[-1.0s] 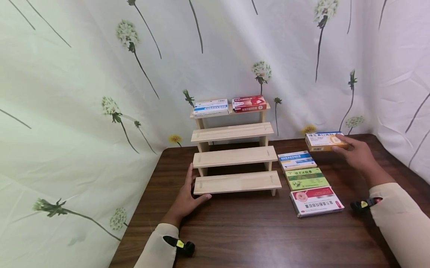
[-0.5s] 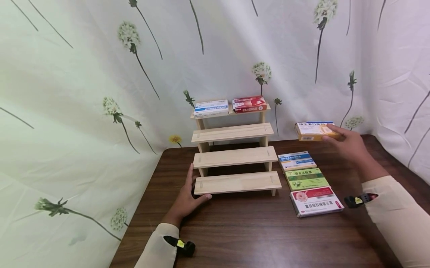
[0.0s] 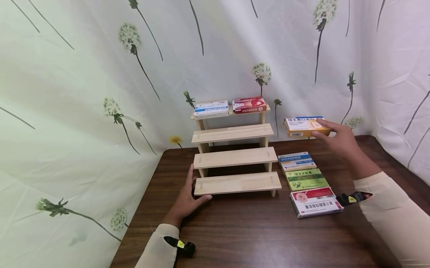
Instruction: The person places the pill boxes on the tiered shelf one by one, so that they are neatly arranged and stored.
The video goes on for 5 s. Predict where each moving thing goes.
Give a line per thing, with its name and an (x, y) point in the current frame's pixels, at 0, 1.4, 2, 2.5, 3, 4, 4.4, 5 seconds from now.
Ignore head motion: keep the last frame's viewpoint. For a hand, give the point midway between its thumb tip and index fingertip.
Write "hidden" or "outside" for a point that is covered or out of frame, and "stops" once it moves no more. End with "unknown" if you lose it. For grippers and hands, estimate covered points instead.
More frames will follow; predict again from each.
orange and white pill box: (306, 126) (266, 123) (244, 128) (231, 131) (220, 132) (212, 132) stops
right hand: (307, 124) (265, 123) (242, 127) (227, 130) (217, 131) (208, 131) stops

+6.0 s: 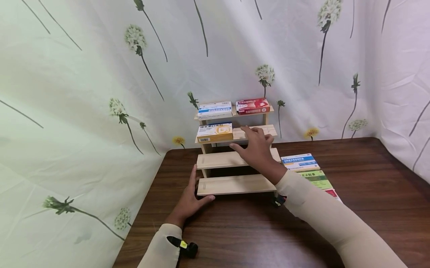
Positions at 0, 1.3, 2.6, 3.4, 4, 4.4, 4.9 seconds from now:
white pill box with red stripe: (333, 195) (333, 195) (333, 195) (333, 195) (333, 195) (319, 203) (319, 203)
right hand: (226, 136) (258, 152) (297, 168) (310, 187) (316, 194) (321, 199) (322, 200)

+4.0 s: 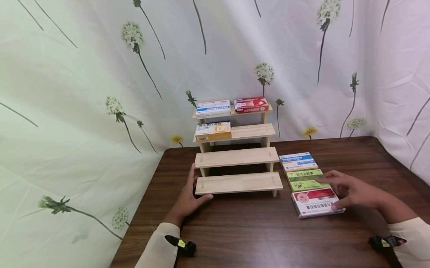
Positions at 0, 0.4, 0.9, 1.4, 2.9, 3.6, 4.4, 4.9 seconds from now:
white pill box with red stripe: (318, 202) (317, 203) (318, 204) (319, 205) (320, 204) (322, 198) (320, 181) (312, 162)
right hand: (314, 193) (319, 198) (320, 200) (319, 203) (322, 203) (321, 195) (321, 177) (316, 160)

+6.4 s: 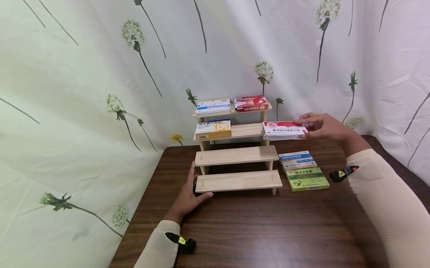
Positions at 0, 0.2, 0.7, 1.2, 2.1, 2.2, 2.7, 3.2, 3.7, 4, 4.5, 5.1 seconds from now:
white pill box with red stripe: (286, 130) (280, 128) (267, 126) (261, 126) (256, 127) stops
right hand: (289, 130) (284, 127) (272, 126) (265, 125) (260, 125) (259, 126) (259, 125) (259, 126) (268, 124) (273, 127) (285, 134) (294, 145)

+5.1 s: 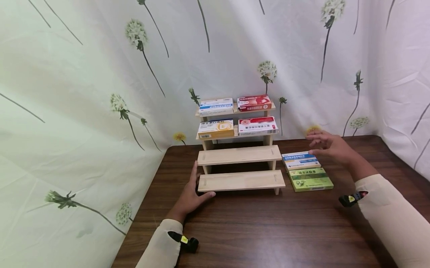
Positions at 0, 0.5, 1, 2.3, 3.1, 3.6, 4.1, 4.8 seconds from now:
right hand: (298, 144) (303, 155) (308, 164) (317, 174) (316, 177) (315, 178) stops

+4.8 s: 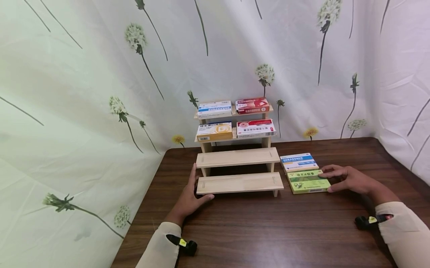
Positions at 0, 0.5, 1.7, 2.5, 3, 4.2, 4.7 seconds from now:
green pill box: (309, 181) (309, 181) (311, 177) (314, 163) (314, 156) (290, 152) (276, 152)
right hand: (314, 183) (315, 183) (317, 178) (321, 165) (322, 158) (296, 154) (283, 154)

